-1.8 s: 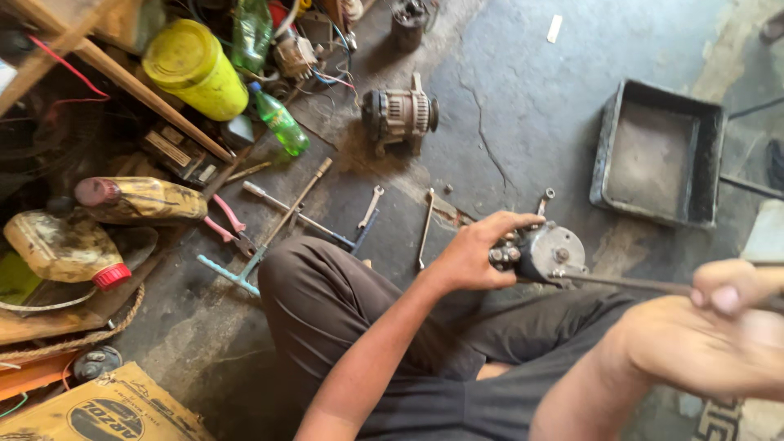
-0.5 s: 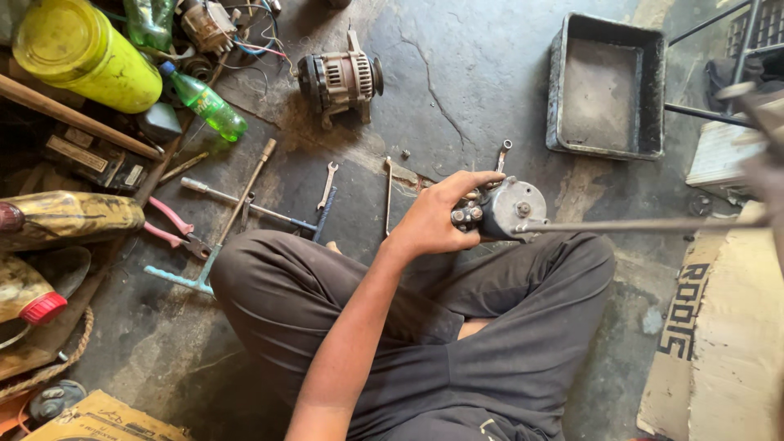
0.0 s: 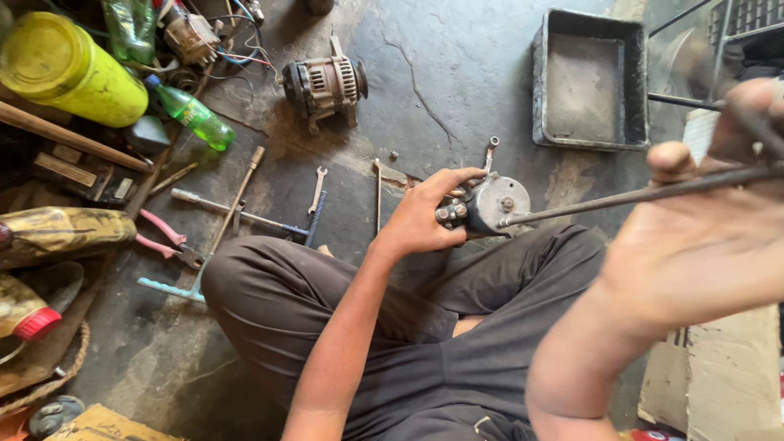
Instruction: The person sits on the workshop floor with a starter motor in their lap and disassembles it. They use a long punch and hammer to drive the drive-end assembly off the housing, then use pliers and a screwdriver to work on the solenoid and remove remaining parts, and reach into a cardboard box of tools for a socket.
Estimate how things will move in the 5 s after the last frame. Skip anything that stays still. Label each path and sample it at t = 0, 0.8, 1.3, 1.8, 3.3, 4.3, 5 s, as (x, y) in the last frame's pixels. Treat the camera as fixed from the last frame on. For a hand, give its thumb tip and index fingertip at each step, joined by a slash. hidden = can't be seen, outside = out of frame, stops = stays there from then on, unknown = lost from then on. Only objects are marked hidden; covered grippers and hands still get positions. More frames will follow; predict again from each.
long steel T-handle socket wrench: (655, 194) (635, 196) (605, 183) (631, 160) (683, 253) (636, 178) (593, 149)
left hand: (463, 230)/(483, 170) (464, 229)/(480, 170) (462, 229)/(481, 170) (545, 224)/(563, 193) (508, 212)/(500, 198) (408, 122)/(418, 104) (441, 169)/(469, 148)
right hand: (741, 201)/(707, 187) (741, 195)/(686, 202) (692, 197)/(644, 225) (686, 140)/(624, 163) outside/(780, 304) (773, 201)/(758, 237) (695, 123)/(717, 164)

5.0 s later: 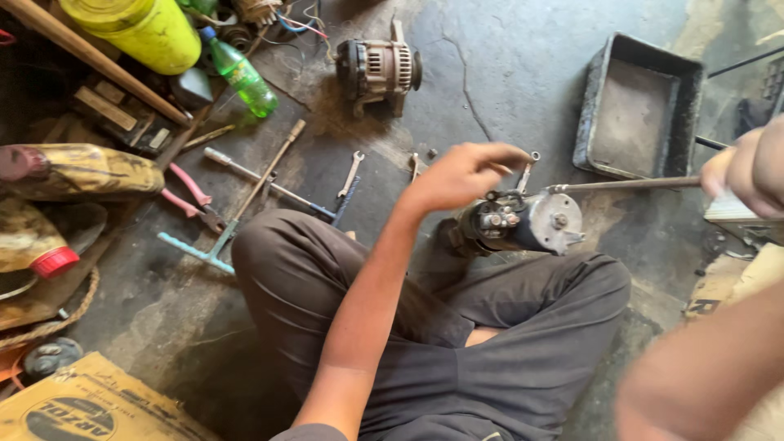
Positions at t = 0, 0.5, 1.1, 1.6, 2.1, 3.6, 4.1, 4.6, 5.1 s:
starter motor with solenoid: (519, 224) (531, 235) (527, 237) (525, 238) (524, 230) (503, 221) (501, 218) (499, 215) (510, 219)
long steel T-handle socket wrench: (668, 183) (661, 186) (651, 190) (657, 190) (660, 191) (719, 153) (713, 146) (748, 122) (687, 163)
left hand: (488, 175)/(520, 159) (503, 260)/(484, 225) (510, 259)/(506, 200) (504, 262)/(508, 205) (515, 258)/(503, 209) (489, 255)/(510, 189) stops

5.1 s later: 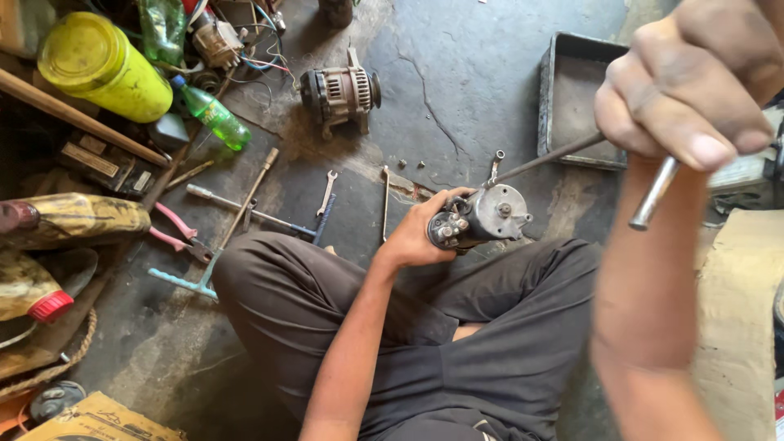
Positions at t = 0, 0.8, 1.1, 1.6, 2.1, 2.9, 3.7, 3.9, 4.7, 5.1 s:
long steel T-handle socket wrench: (588, 142) (582, 157) (611, 125) (614, 130) (614, 129) (619, 133) (591, 138) (590, 158) (600, 152) (591, 149)
right hand: outside/(752, 54) (633, 103)/(643, 110) (779, 144)/(742, 106) (634, 31)/(615, 63) (743, 150)/(682, 141) (731, 135)/(659, 141) (718, 145)/(648, 164) (717, 85)/(650, 132) (711, 118)/(654, 141) (708, 108)/(650, 148)

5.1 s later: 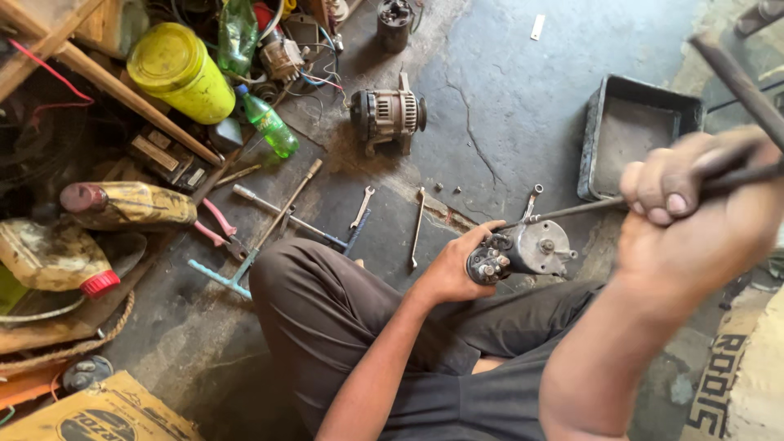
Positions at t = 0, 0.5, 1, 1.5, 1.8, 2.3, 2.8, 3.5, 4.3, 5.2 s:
long steel T-handle socket wrench: (643, 198) (640, 191) (698, 195) (689, 198) (676, 203) (677, 183) (681, 193) (657, 221) (643, 223) (678, 197)
right hand: (776, 172)/(709, 205) (783, 170)/(700, 193) outside/(707, 206) outside/(687, 235) outside/(710, 209) outside/(703, 167) outside/(725, 204) outside/(737, 210) outside/(709, 190) (749, 167)/(769, 152)

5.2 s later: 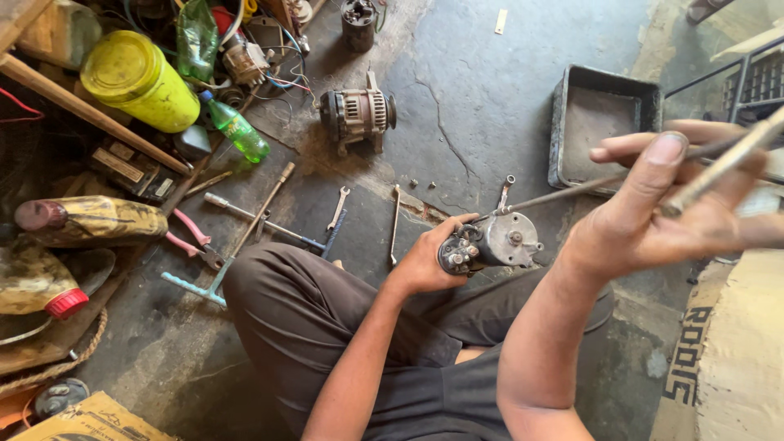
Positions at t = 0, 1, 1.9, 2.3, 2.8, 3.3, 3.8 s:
long steel T-handle socket wrench: (625, 178) (624, 177) (627, 195) (616, 172) (616, 175) (617, 179) (643, 164)
right hand: (683, 145)/(702, 130) (700, 129)/(741, 137) (780, 117)/(682, 145) (772, 162)/(668, 175) outside/(660, 189) (741, 169)/(737, 131) outside/(733, 113)

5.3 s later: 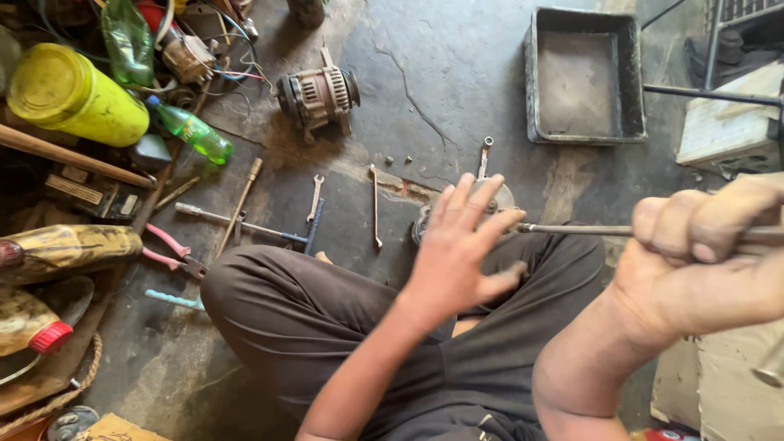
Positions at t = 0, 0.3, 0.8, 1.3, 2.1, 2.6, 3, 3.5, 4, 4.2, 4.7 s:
long steel T-handle socket wrench: (655, 232) (659, 222) (648, 215) (630, 211) (630, 212) (655, 202) (631, 186) (641, 193) (633, 204) (625, 218) (662, 238)
left hand: (515, 263)/(512, 209) (522, 237)/(523, 218) (530, 239)/(517, 226) (525, 242)/(514, 213) (465, 241)/(452, 187) (458, 245)/(454, 175) (454, 240)/(452, 173) (457, 245)/(454, 176) (451, 249)/(458, 177) (444, 248)/(464, 180) (436, 250)/(463, 183)
right hand: outside/(740, 246) outside/(738, 174) outside/(739, 227) (743, 215)/(738, 225) (677, 247)/(694, 246) (716, 182)/(728, 179) (688, 184)/(708, 178) (700, 182)/(709, 182) (721, 199)/(710, 199) (707, 186)/(696, 182) outside/(753, 171)

